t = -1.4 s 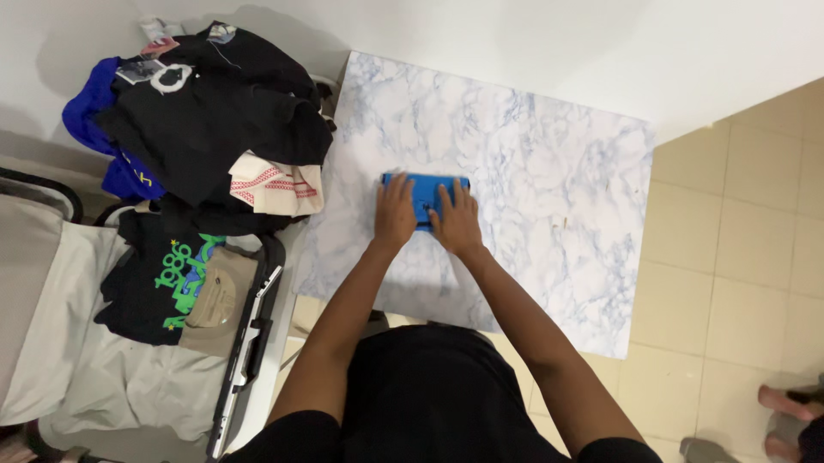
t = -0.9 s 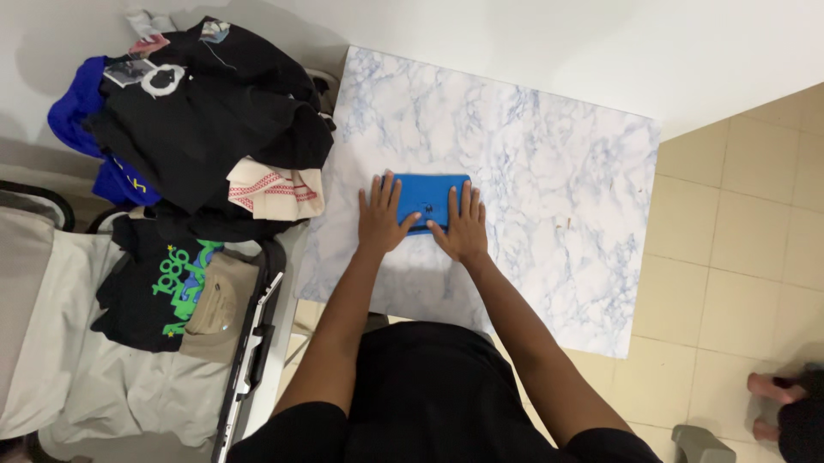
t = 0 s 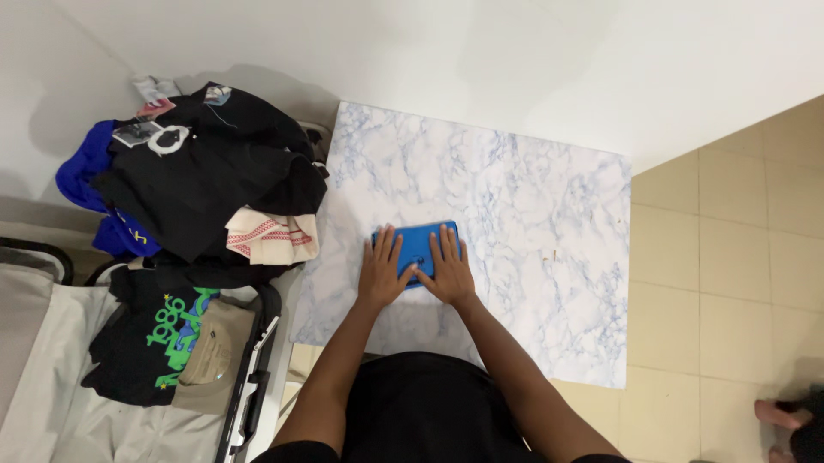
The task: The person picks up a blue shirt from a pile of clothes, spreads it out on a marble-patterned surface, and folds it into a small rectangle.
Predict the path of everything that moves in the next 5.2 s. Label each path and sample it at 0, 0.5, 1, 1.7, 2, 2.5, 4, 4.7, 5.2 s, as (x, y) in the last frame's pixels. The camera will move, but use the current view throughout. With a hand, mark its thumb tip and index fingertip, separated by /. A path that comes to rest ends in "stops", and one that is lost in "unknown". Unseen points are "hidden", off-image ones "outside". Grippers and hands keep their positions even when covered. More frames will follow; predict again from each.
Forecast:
blue shirt: (416, 252) (417, 246) (415, 249) (423, 232) (436, 245) (443, 252) (440, 232) (437, 232) (366, 255)
left hand: (413, 266)/(398, 235) (408, 256)/(397, 229) (417, 269)/(403, 237) (425, 266)/(407, 228) (423, 278)/(417, 249) (423, 279)/(434, 247) (414, 226)/(393, 209) (410, 230)/(401, 224) (324, 264)/(317, 255)
right hand: (416, 267)/(434, 231) (430, 248)/(451, 220) (423, 256)/(439, 223) (431, 260)/(448, 230) (433, 246)/(442, 218) (435, 275)/(447, 241) (463, 242)/(489, 221) (464, 226)/(468, 220) (392, 230)/(401, 233)

